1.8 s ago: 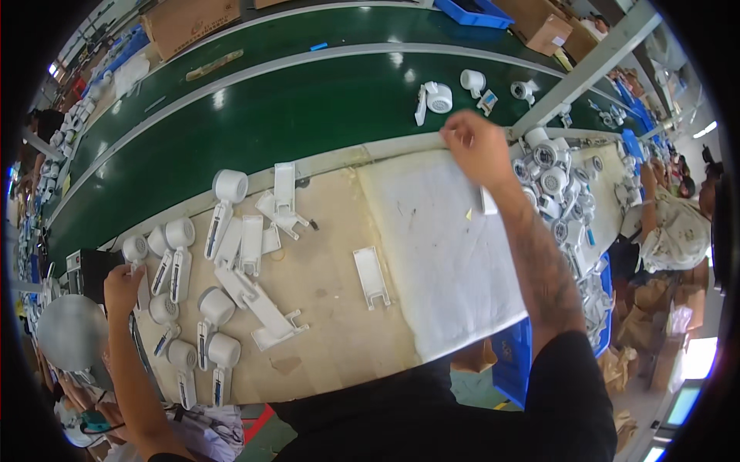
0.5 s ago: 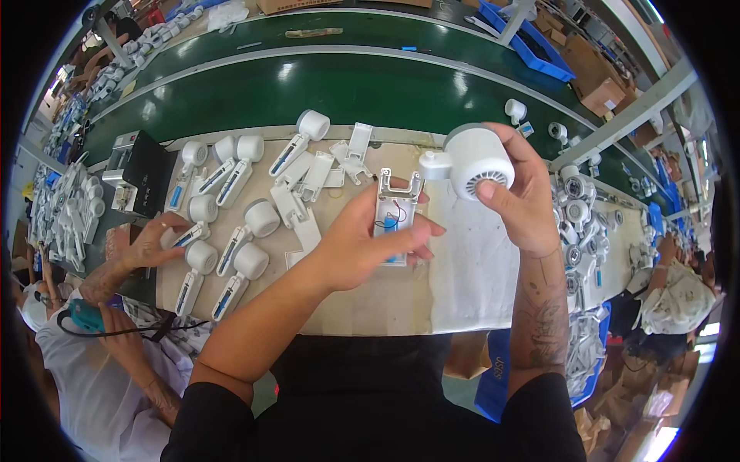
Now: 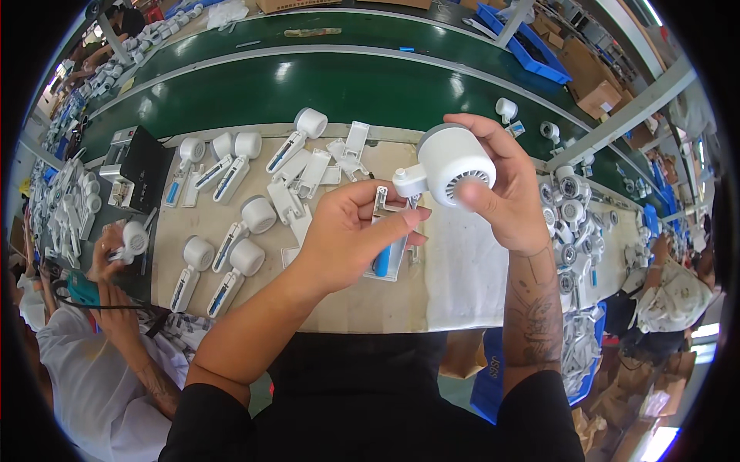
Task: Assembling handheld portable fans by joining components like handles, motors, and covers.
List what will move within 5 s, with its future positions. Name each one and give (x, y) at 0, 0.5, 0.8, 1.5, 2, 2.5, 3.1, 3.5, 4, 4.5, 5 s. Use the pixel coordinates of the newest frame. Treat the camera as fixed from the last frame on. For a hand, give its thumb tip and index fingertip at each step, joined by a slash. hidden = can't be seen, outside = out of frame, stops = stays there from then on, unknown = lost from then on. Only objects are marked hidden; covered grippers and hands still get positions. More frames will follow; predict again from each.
white handheld fan with blue battery: (437, 182) (420, 215) (396, 214) (325, 169) (323, 184) (342, 187) (160, 210) (166, 236) (175, 226) stops
white plastic handle cover: (405, 239) (405, 239) (405, 239) (416, 226) (371, 214) (371, 221) hidden hidden hidden hidden hidden
white handheld fan with blue battery: (509, 115) (509, 115) (509, 115) (509, 115) (509, 115) (509, 115) (509, 115) (509, 115) (460, 100) (399, 109) (411, 142)
left hand: (410, 212)/(420, 196) (424, 249)/(424, 234) (402, 233)/(409, 227) (316, 173)/(347, 183) (354, 201)/(356, 181) (361, 211)/(365, 206) (169, 231)/(158, 228) (164, 258)/(154, 250) (231, 231)/(232, 224) (396, 174)/(385, 143) (394, 182)/(409, 179)
right hand: (456, 189)/(452, 118) (438, 213)/(411, 169) (406, 197)/(383, 162) (419, 230)/(414, 236) (383, 216)/(393, 223) (375, 233)/(372, 252) (426, 249)/(435, 260) (446, 187)/(453, 191) (451, 102)/(457, 86) (431, 112)/(442, 96) (461, 116)/(452, 96)

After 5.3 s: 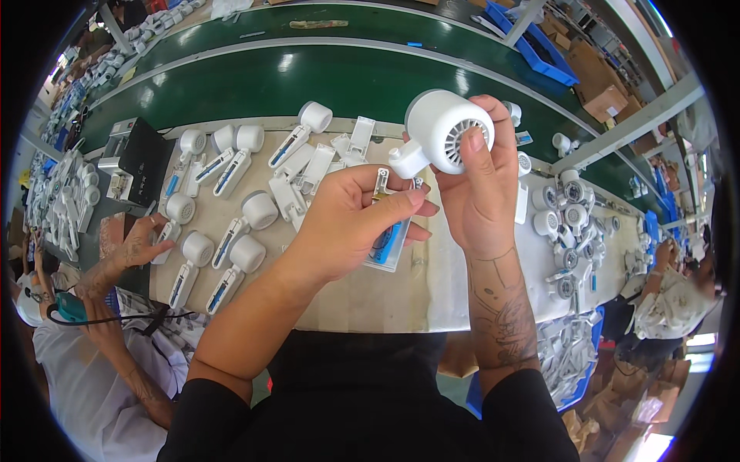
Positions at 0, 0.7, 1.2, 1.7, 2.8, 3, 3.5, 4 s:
white handheld fan with blue battery: (429, 157) (312, 177) (236, 171) (301, 172) (236, 170) (250, 166) (162, 200) (172, 232)
white plastic handle cover: hidden hidden (320, 234) (337, 201) (266, 215) (285, 203) hidden hidden
left hand: (416, 194)/(425, 187) (312, 190)/(334, 191) (247, 181)/(265, 173) (296, 181)/(335, 172) (231, 188)/(258, 177) (253, 188)/(273, 171) (160, 227)/(153, 209) (168, 198)/(163, 192)
right hand: (479, 128)/(469, 101) (376, 161)/(379, 145) (322, 223)/(333, 199) (349, 202)/(352, 184) (288, 239)/(307, 241) (287, 226)/(300, 227) (404, 232)/(410, 230) (406, 234)/(412, 235)

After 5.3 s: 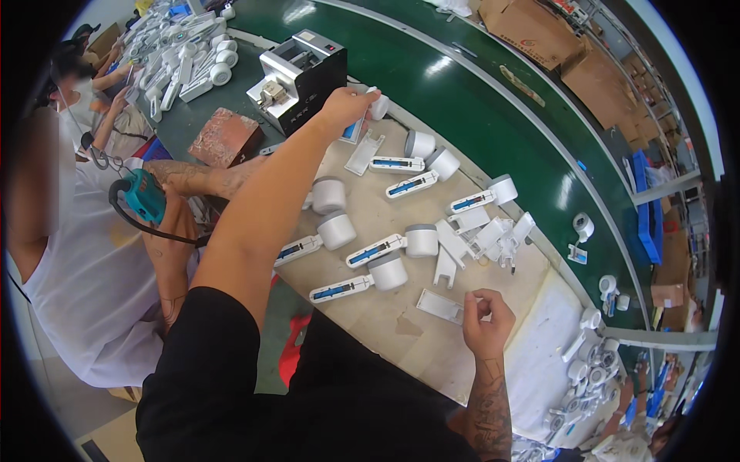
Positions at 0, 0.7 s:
white handheld fan with blue battery: (368, 112) (541, 268)
left hand: (379, 94)/(371, 108) (512, 263)/(514, 265)
right hand: (471, 295)/(475, 297) (571, 264)/(562, 235)

